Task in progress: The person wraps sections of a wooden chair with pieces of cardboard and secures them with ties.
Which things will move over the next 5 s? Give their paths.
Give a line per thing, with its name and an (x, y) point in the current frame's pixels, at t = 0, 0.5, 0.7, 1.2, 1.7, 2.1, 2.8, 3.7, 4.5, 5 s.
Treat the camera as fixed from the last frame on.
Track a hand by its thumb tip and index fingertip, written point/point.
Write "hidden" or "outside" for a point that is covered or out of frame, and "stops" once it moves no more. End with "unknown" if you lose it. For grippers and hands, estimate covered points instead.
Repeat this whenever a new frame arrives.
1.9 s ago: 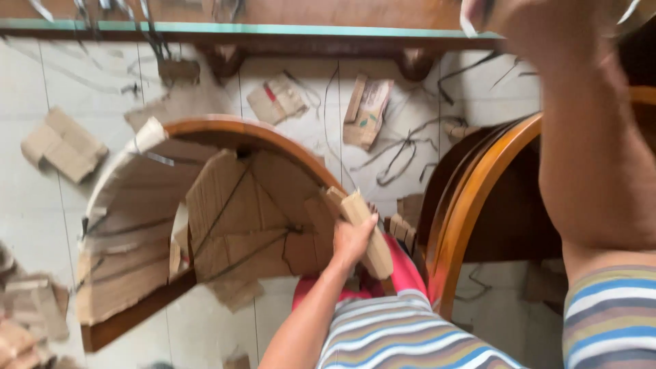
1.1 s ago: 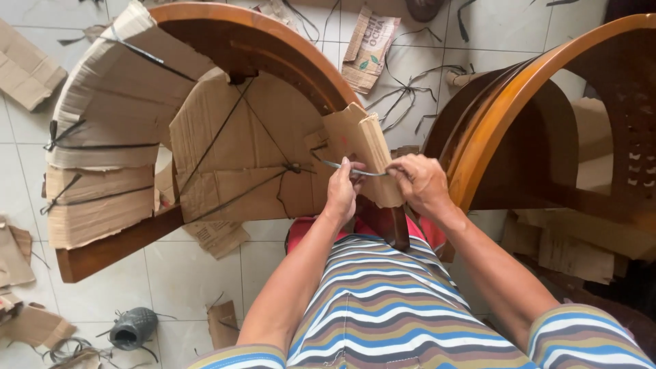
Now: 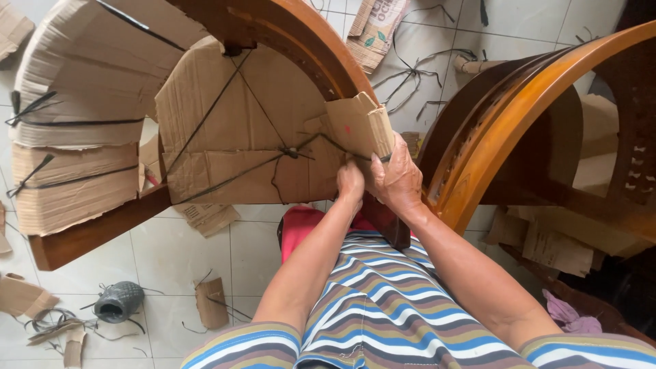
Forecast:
folded cardboard piece with red mark: (361, 128) (369, 127) (375, 127) (388, 126) (376, 148) (368, 158) (365, 166) (383, 148) (384, 142) (378, 139)
black plastic tie: (333, 146) (381, 160) (384, 160) (377, 166) (371, 173) (368, 179) (371, 173) (404, 189) (417, 174) (417, 166)
left hand: (353, 153)/(355, 163) (353, 138)/(349, 135) (363, 121)/(370, 127) (394, 124)/(394, 131) (351, 134)/(353, 136) (336, 143)/(338, 143) (320, 153)/(321, 149) (379, 151)/(360, 132) (421, 169)/(417, 161) (405, 173)/(415, 165)
right hand: (374, 157)/(393, 133) (375, 156)/(394, 131) (379, 155)/(398, 129) (380, 149)/(397, 126) (386, 138)/(376, 138) (385, 127)/(409, 128) (373, 123)/(383, 117) (417, 125)/(400, 139) (422, 147)/(406, 162) (415, 149)/(401, 162)

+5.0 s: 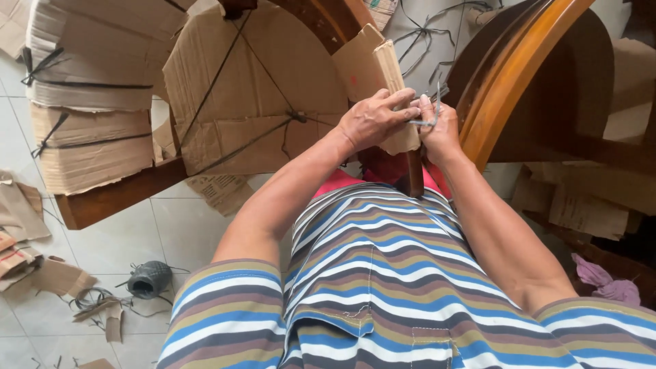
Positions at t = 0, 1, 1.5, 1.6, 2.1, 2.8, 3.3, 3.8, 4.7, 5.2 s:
black plastic tie: (422, 111) (424, 112) (418, 107) (417, 106) (421, 108) (415, 98) (415, 104) (414, 102) (407, 100) (407, 108)
left hand: (410, 119)/(420, 108) (417, 118)/(415, 117) (413, 108)/(408, 109) (412, 106)/(408, 106) (410, 114)/(409, 112) (413, 111)/(404, 114) (415, 111)/(406, 114) (416, 110)/(412, 107) (410, 104)/(407, 105) (401, 86)/(398, 101)
right hand: (420, 93)/(406, 109) (429, 116)/(420, 124) (431, 104)/(420, 117) (430, 104)/(421, 116) (420, 107)/(420, 120) (453, 95)/(427, 78) (423, 98)/(412, 91) (424, 97)/(424, 92) (411, 110)/(411, 108) (408, 113)/(405, 106)

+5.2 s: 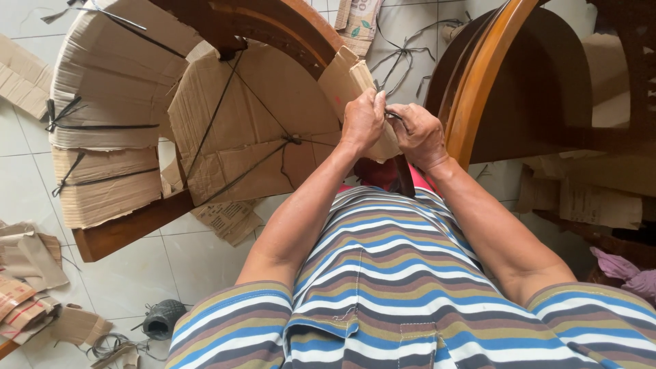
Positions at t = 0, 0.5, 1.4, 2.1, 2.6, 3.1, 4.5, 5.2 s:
black plastic tie: (390, 113) (386, 108) (378, 107) (381, 118) (378, 117) (384, 116) (396, 95) (381, 91)
left hand: (382, 94)/(381, 108) (383, 93)/(377, 105) (383, 127)/(380, 133) (374, 133)/(371, 135) (366, 136)/(363, 142) (365, 134)/(361, 140) (388, 122)/(391, 119) (380, 112)/(373, 104)
right hand: (390, 116)/(386, 110) (390, 116)/(391, 123) (387, 119)/(387, 122) (392, 111)/(395, 112) (392, 111)/(393, 115) (401, 117)/(409, 122) (388, 104)/(381, 98) (385, 110)/(386, 115)

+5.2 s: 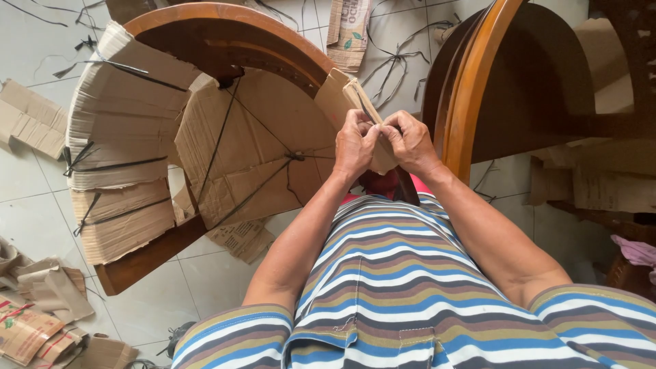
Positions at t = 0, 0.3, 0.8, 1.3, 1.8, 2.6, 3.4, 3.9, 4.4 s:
folded cardboard piece with red mark: (354, 107) (354, 107) (354, 107) (354, 107) (354, 107) (354, 107) (335, 111) (336, 133) (361, 120)
black plastic tie: (371, 119) (373, 121) (369, 122) (373, 127) (375, 129) (379, 131) (349, 150) stops
left hand: (377, 126)/(370, 120) (372, 126)/(367, 115) (377, 140)/(366, 113) (375, 137)/(374, 124) (378, 134)/(374, 131) (366, 143)/(363, 144) (303, 168)/(305, 172) (315, 125)/(296, 121) (331, 123)/(290, 104)
right hand: (381, 125)/(384, 129) (377, 128)/(378, 124) (380, 126)/(377, 127) (379, 129)/(385, 132) (381, 125)/(381, 130) (384, 113)/(390, 121) (358, 143)/(343, 152) (355, 169)/(343, 173) (353, 170)/(340, 162)

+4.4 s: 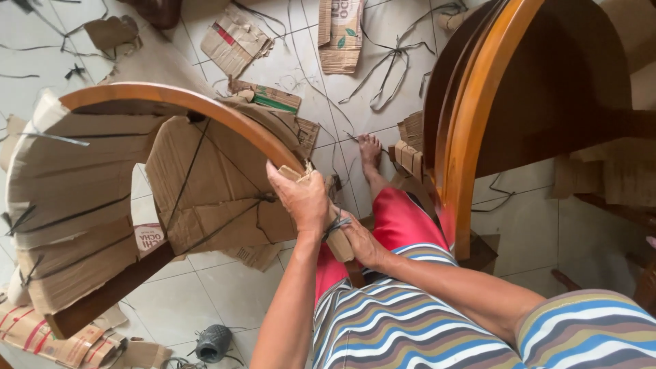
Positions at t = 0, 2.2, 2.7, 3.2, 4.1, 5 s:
folded cardboard piece with red mark: (330, 217) hidden hidden (310, 184) (329, 223) (312, 180)
Ichi Ocha printed cardboard piece: (340, 33) (339, 36) (339, 9) (335, 90) (328, 161) hidden
right hand: (344, 221)/(330, 209) (350, 64)/(356, 61) (347, 73)/(348, 65) (357, 129)/(349, 114) (363, 193)/(364, 181) (377, 253)/(374, 247)

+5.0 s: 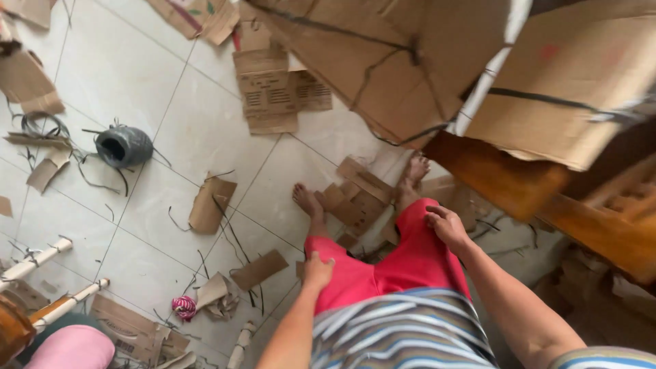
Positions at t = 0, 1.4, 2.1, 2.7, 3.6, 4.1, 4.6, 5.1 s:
large creased brown cardboard sheet: (275, 94) (266, 103) (288, 144) outside outside outside outside outside
left hand: (333, 259)/(315, 253) (294, 244)/(287, 238) (289, 144)/(316, 152) (450, 98)/(450, 76) (586, 77)/(529, 43) (561, 73)/(517, 26) outside outside
right hand: (428, 216)/(424, 209) (315, 100)/(315, 103) (345, 201)/(341, 189) outside (634, 130)/outside outside outside outside

